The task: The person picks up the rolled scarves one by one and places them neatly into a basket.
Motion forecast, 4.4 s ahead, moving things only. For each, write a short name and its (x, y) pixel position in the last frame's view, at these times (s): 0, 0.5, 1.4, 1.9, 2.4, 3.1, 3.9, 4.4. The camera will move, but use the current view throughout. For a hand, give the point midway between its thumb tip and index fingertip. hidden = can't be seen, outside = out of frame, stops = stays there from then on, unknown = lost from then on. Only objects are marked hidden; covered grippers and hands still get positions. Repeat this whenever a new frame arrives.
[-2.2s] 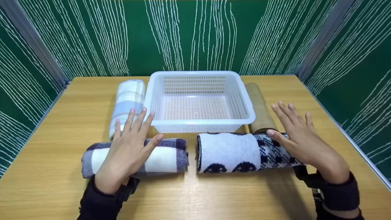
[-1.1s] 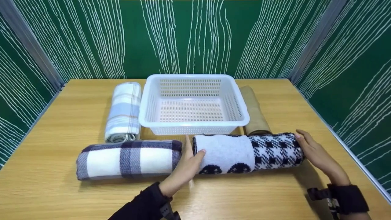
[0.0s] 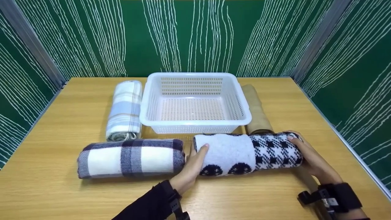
black and white smiley houndstooth scarf: (248, 153) (250, 155) (252, 140) (224, 119) (202, 93) (196, 75) (193, 81) (193, 82)
left hand: (206, 140) (205, 141) (198, 122) (172, 104) (157, 76) (160, 60) (163, 69) (162, 69)
right hand: (294, 132) (297, 132) (309, 116) (281, 91) (261, 66) (253, 53) (242, 67) (237, 70)

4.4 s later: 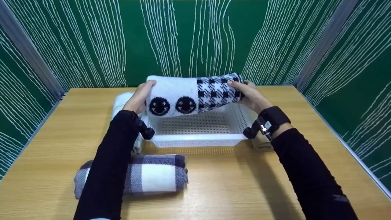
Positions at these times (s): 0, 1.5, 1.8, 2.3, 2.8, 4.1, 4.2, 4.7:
black and white smiley houndstooth scarf: (195, 95) (194, 101) (193, 103) (194, 109) (194, 111) (194, 114) stops
left hand: (163, 81) (168, 88) (165, 91) (163, 94) (164, 96) (147, 86) (138, 96) (99, 144)
right hand: (239, 81) (239, 83) (238, 88) (237, 91) (237, 95) (249, 88) (246, 99) (225, 145)

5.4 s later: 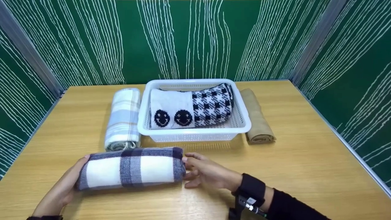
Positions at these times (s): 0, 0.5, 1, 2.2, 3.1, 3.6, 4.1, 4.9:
purple and white plaid scarf: (131, 168) (132, 168) (136, 169) (183, 109) (198, 105) (196, 111) (195, 114) (195, 117)
left hand: (96, 153) (101, 156) (104, 157) (142, 96) (163, 94) (165, 97) (166, 101) (168, 105)
right hand: (191, 155) (180, 153) (186, 154) (234, 93) (242, 90) (241, 93) (239, 100) (236, 106)

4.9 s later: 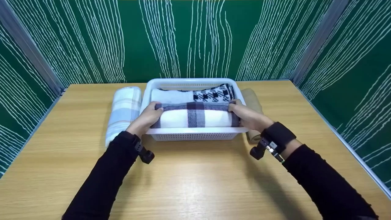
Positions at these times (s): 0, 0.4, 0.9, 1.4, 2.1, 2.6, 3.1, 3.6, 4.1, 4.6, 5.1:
light blue and white plaid scarf: (125, 117) (125, 117) (125, 117) (125, 117) (125, 117) (125, 117) (125, 118) (126, 118) (124, 125) (119, 134) (115, 141)
left hand: (169, 104) (169, 106) (168, 107) (168, 107) (160, 102) (129, 109) (131, 121) (131, 123) (129, 130) (123, 141) (114, 150)
right hand: (237, 105) (235, 108) (235, 109) (235, 110) (242, 102) (255, 102) (253, 105) stops

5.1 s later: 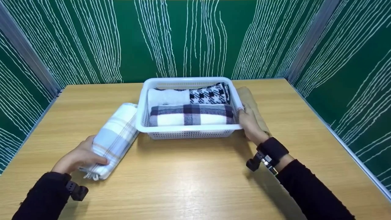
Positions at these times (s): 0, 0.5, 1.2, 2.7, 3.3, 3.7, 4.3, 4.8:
light blue and white plaid scarf: (113, 141) (109, 146) (105, 153) (114, 166) (137, 165) (150, 164) (174, 162) (186, 161)
left hand: (112, 150) (104, 154) (94, 159) (101, 166) (129, 163) (142, 161) (164, 159) (176, 158)

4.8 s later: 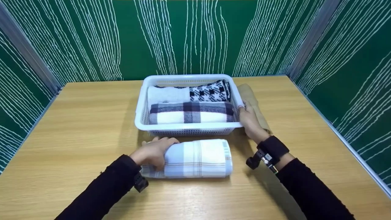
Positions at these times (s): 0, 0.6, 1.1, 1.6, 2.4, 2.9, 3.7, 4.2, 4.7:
light blue and white plaid scarf: (186, 159) (186, 159) (186, 159) (187, 158) (190, 159) (191, 157) (193, 125) (196, 100) (195, 81)
left hand: (176, 156) (174, 151) (143, 146) (156, 148) (165, 152) (164, 152) (160, 119) (161, 92) (162, 76)
right hand: (249, 101) (254, 104) (256, 141) (237, 148) (234, 148) (235, 146) (242, 113) (243, 87) (240, 71)

